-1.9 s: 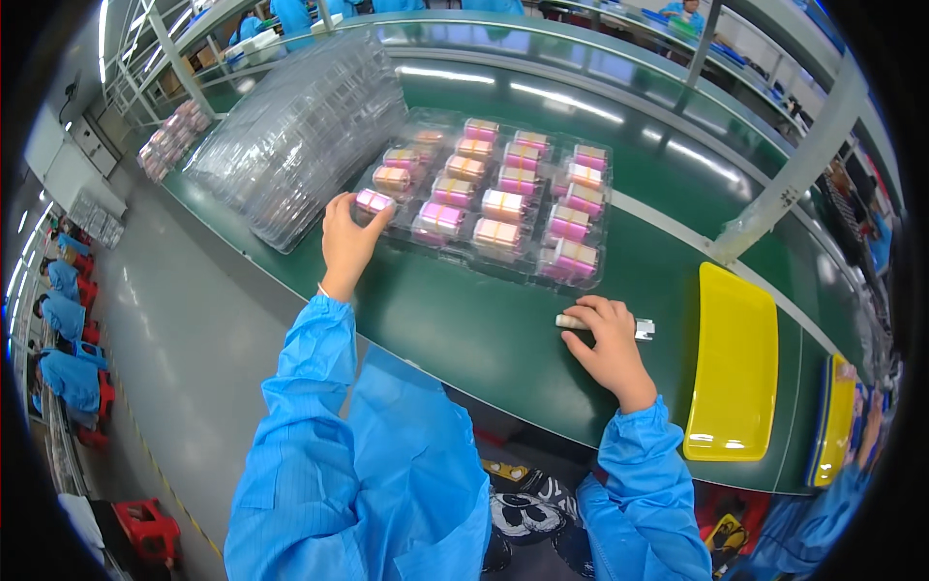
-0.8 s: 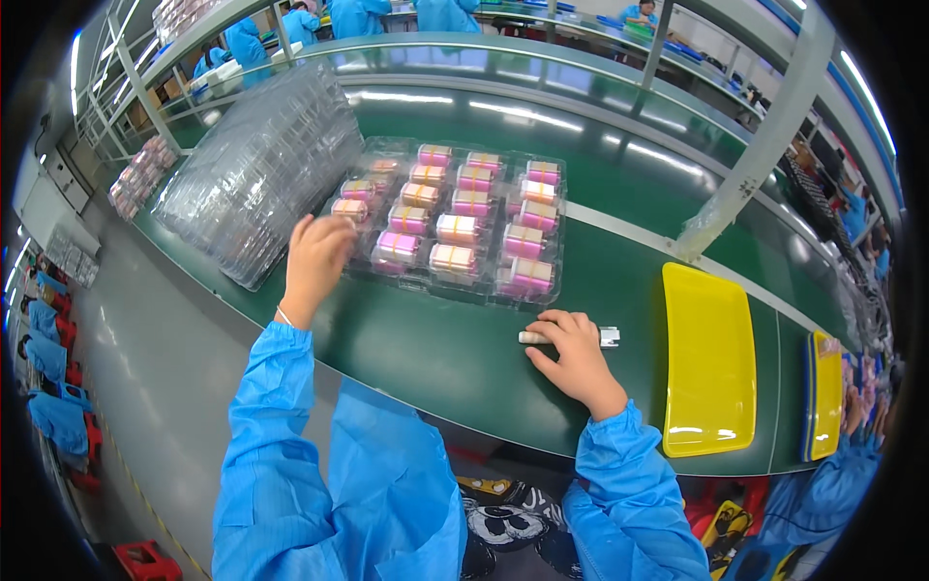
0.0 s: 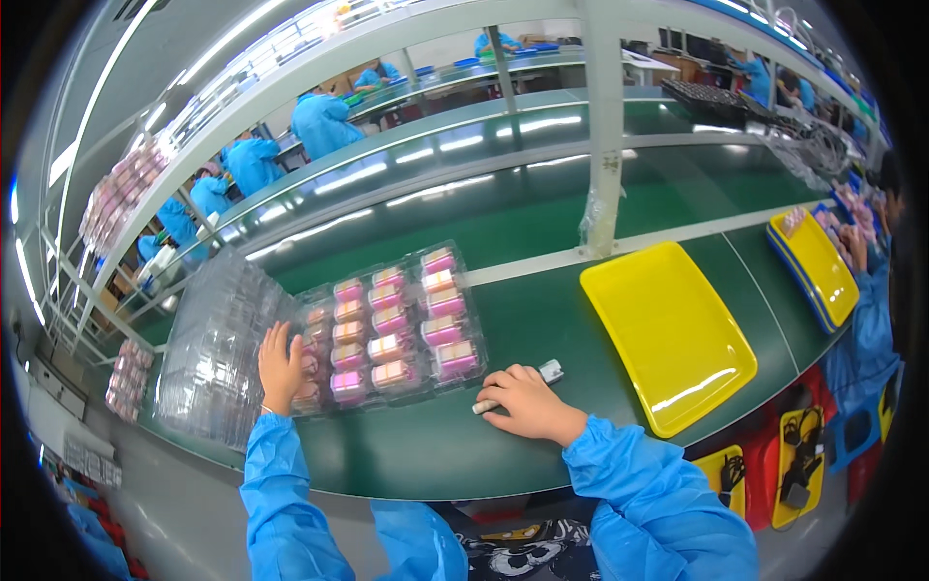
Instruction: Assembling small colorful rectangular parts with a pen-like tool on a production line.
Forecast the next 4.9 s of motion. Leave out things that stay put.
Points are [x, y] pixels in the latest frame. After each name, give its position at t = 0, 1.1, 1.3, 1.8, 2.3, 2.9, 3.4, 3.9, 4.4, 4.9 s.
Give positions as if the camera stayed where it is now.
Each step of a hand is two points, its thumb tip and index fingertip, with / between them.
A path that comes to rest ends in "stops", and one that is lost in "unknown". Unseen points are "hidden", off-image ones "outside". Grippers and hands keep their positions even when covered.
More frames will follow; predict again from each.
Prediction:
pen-like tool with metal head: [518, 389] [529, 373] stops
rubber-banded bundle of pink and white parts: hidden hidden hidden hidden hidden hidden hidden [720, 247] [561, 347] [550, 347]
rubber-banded bundle of pink and white parts: hidden hidden hidden hidden hidden hidden hidden [704, 205] [520, 325] [542, 324]
rubber-banded bundle of pink and white parts: hidden hidden hidden hidden hidden hidden hidden [712, 224] [674, 253] [626, 286]
left hand: [298, 341]/[285, 325] [541, 466]/[542, 452] [549, 472]/[554, 458] [546, 482]/[550, 473] [550, 479]/[552, 471] [545, 488]/[549, 478] [553, 486]/[558, 476] [555, 475]/[557, 469] [533, 431]/[532, 418] [539, 322]/[521, 301]
right hand: [487, 416]/[482, 402] [541, 392]/[533, 370] [688, 303]/[689, 281] [784, 211]/[809, 199] [795, 226]/[809, 214] [803, 217]/[813, 217] [813, 221]/[819, 218] [720, 211]/[719, 193] [533, 335]/[514, 307] [553, 341]/[561, 301]

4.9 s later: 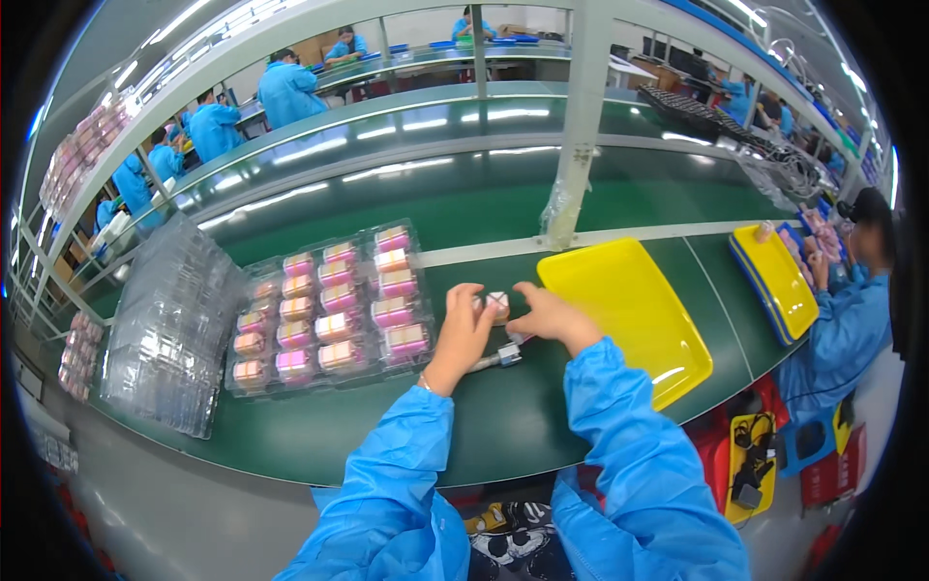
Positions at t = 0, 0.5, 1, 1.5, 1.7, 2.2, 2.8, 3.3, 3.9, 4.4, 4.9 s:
pen-like tool with metal head: [491, 359] [491, 359] [479, 365] [530, 337] [543, 327] [538, 317] [535, 318] [528, 322] [534, 319] [506, 352] [474, 374]
rubber-banded bundle of pink and white parts: [505, 335] [493, 335] [434, 416] [479, 408] [511, 404] [512, 412] [475, 398] stops
rubber-banded bundle of pink and white parts: [587, 282] [531, 309] stops
left hand: [494, 309]/[477, 285] [504, 350]/[493, 310] [457, 421]/[436, 403] [504, 418]/[492, 402] [525, 397]/[511, 389] [514, 437]/[520, 394] [475, 389]/[473, 382] [486, 413]/[479, 381] [488, 412]/[480, 385] stops
right hand: [507, 329]/[517, 290] [524, 310]/[526, 283] [463, 386]/[451, 368] [521, 323]/[521, 317] [530, 311]/[526, 309] [519, 312]/[516, 312] [516, 316]/[513, 316] [511, 320]/[509, 320] [514, 316]/[511, 317] [513, 312]/[502, 303] [455, 358]/[449, 346]

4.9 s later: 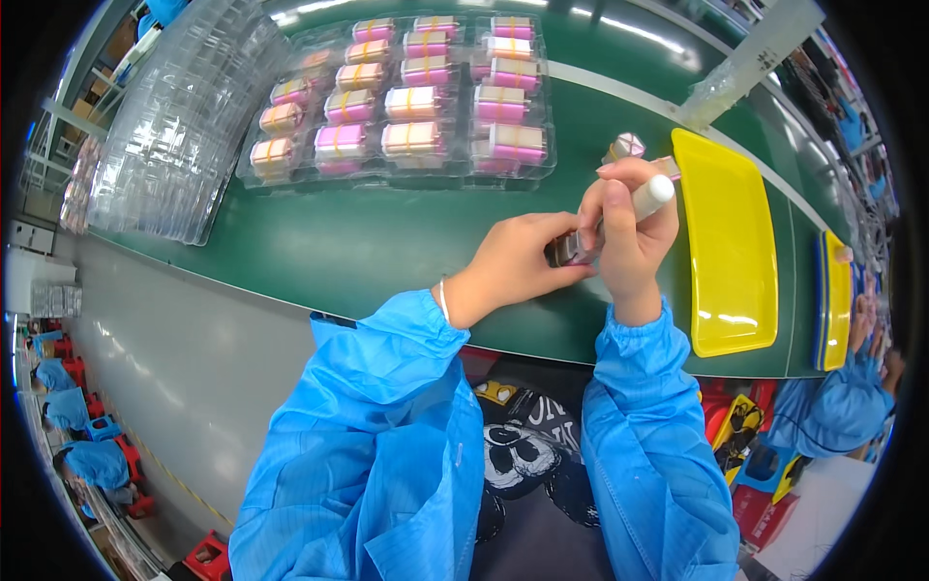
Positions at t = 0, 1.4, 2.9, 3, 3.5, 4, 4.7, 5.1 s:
pen-like tool with metal head: [621, 221] [618, 225] [601, 211] [613, 203] [615, 206] [628, 209] [680, 210] [682, 207]
rubber-banded bundle of pink and white parts: [568, 250] [561, 251] [498, 217] [485, 217] [443, 206] stops
rubber-banded bundle of pink and white parts: [624, 151] [624, 151] [585, 218] [585, 218] [589, 216] [596, 218] [596, 239] [595, 234]
left hand: [586, 274]/[582, 234] [581, 272]/[583, 240] [494, 179]/[498, 182] [474, 180]/[478, 182] [464, 212]/[439, 180] [564, 256]/[553, 192] [603, 272]/[593, 226] [618, 261]/[613, 234]
right hand: [605, 189]/[600, 170] [589, 195]/[612, 230] [570, 232]/[574, 199] [574, 218]/[578, 196] [575, 235]/[575, 198] [593, 237]/[586, 196] [689, 163]/[665, 164] [692, 164]/[670, 164]

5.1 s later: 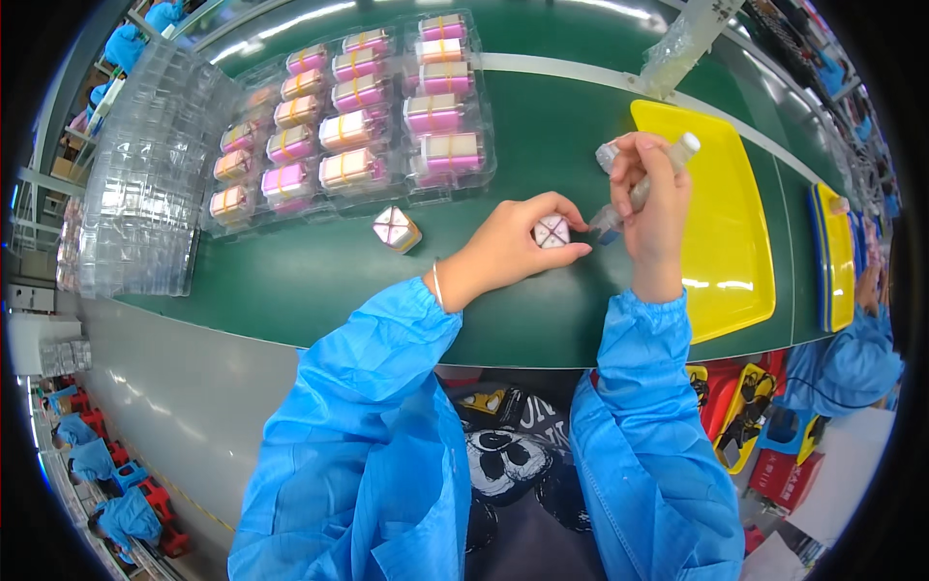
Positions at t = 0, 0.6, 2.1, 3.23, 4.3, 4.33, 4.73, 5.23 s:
pen-like tool with metal head: [642, 189] [645, 184] [593, 197] [622, 141] [646, 149] [636, 150] [614, 150] [630, 209]
rubber-banded bundle of pink and white parts: [550, 232] [559, 231] [545, 234] [534, 210] [507, 230] [506, 229] [548, 230] [550, 240]
rubber-banded bundle of pink and white parts: [610, 155] [610, 155] [610, 155] [612, 148] [605, 153] [600, 159] [590, 170] [586, 174]
left hand: [583, 256]/[575, 227] [583, 251]/[571, 227] [572, 249]/[566, 228] [530, 190]/[539, 178] [486, 190]/[523, 192] [485, 189]/[523, 192] [566, 250]/[558, 212] [568, 262]/[548, 224]
right hand: [647, 139]/[622, 144] [654, 134]/[634, 139] [565, 157]/[578, 201] [612, 160]/[622, 134] [599, 148]/[612, 130] [594, 155]/[608, 133] [583, 163]/[600, 130] [633, 158]/[594, 185]

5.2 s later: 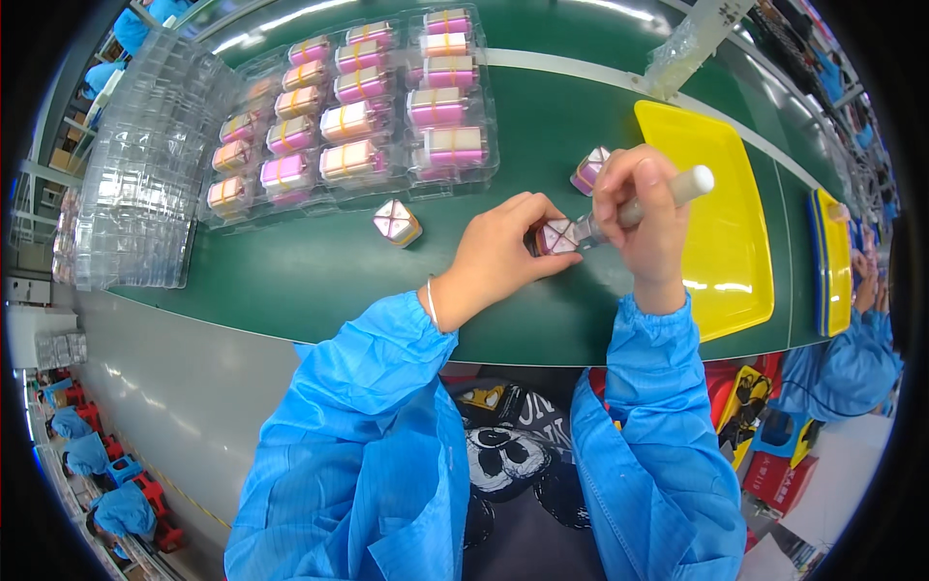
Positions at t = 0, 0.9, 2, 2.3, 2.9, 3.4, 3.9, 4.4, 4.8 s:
pen-like tool with metal head: [639, 209] [706, 196] [622, 163] [614, 198] [653, 217] [641, 213] [642, 214] [642, 212] [689, 186]
rubber-banded bundle of pink and white parts: [555, 238] [517, 220] [497, 215] stops
rubber-banded bundle of pink and white parts: [591, 171] [591, 171] [598, 168] [586, 216] [593, 238] [589, 239] [587, 241] [587, 238] [595, 231]
left hand: [572, 261]/[553, 222] [478, 160]/[543, 189] [568, 295]/[573, 248] [599, 252]/[570, 170] [605, 262]/[603, 218] [608, 264]/[595, 225] [606, 257]/[602, 224] [607, 258]/[604, 219] [607, 244]/[594, 194]
right hand: [643, 158]/[604, 184] [716, 150]/[696, 162] [583, 178]/[602, 151] [583, 236]/[578, 187] [649, 178]/[629, 212] [617, 163]/[613, 218] [615, 163]/[614, 220] [618, 161]/[614, 217] [675, 137]/[661, 164]

